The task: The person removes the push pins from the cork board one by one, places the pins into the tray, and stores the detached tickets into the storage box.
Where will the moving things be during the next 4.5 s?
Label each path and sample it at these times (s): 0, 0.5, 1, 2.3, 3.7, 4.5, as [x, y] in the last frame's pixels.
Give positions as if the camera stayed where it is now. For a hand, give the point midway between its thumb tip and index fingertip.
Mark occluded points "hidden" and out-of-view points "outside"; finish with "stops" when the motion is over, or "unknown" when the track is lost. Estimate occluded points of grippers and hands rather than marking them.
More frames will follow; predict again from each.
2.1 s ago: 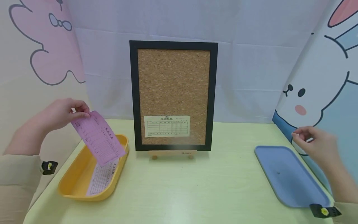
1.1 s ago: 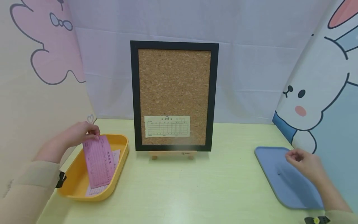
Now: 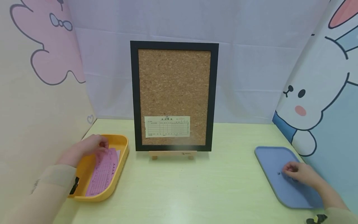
left hand: [107, 151] [110, 149] [114, 141] [119, 116] [145, 120] [146, 122]
right hand: [283, 172] [283, 172] [285, 169] [276, 140] [220, 126] [186, 121]

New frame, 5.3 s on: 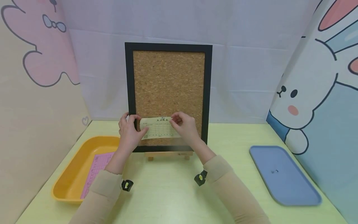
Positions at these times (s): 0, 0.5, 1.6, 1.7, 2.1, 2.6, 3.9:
right hand: [170, 120] [168, 120] [163, 119] stops

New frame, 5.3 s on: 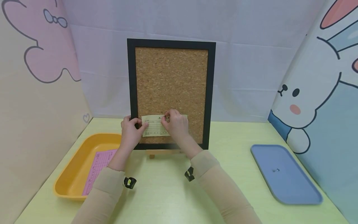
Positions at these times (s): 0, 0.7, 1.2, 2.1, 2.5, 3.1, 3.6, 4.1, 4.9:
small push pin: [164, 116] [164, 116] [164, 115] [164, 115] [165, 116] [164, 115] [164, 115] [165, 116] [180, 115]
right hand: [164, 116] [165, 117] [165, 117] [165, 117] [164, 116] [164, 117] [165, 117] [164, 117] [179, 116]

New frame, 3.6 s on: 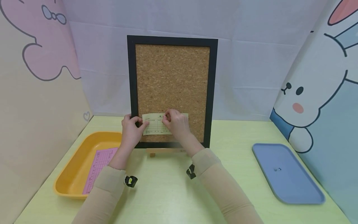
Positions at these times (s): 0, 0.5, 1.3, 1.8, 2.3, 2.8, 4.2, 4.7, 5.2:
pale yellow ticket: [164, 124] [164, 124] [164, 124] [159, 122] [156, 120] [150, 121] [107, 123] [97, 133] [94, 141]
small push pin: [165, 114] [165, 114] [180, 114] [202, 111] [230, 112] [253, 116] [291, 128] [290, 135] [285, 145]
left hand: [145, 123] [145, 123] [143, 123] [139, 123] [135, 120] [128, 117] [87, 107] [85, 117] [84, 123]
right hand: [165, 115] [165, 116] [180, 115] [202, 112] [229, 114] [254, 119] [291, 131] [291, 137] [284, 146]

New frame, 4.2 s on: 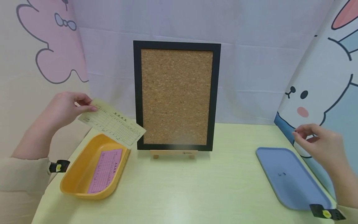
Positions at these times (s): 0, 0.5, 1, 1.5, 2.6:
pale yellow ticket: [112, 124] [103, 133] [100, 141] [98, 153] [106, 168]
small push pin: [295, 131] [294, 138] [289, 148] [285, 157] [281, 171]
left hand: [95, 109] [92, 118] [91, 124] [94, 135] [108, 150]
right hand: [294, 134] [294, 140] [288, 150] [284, 158] [280, 172]

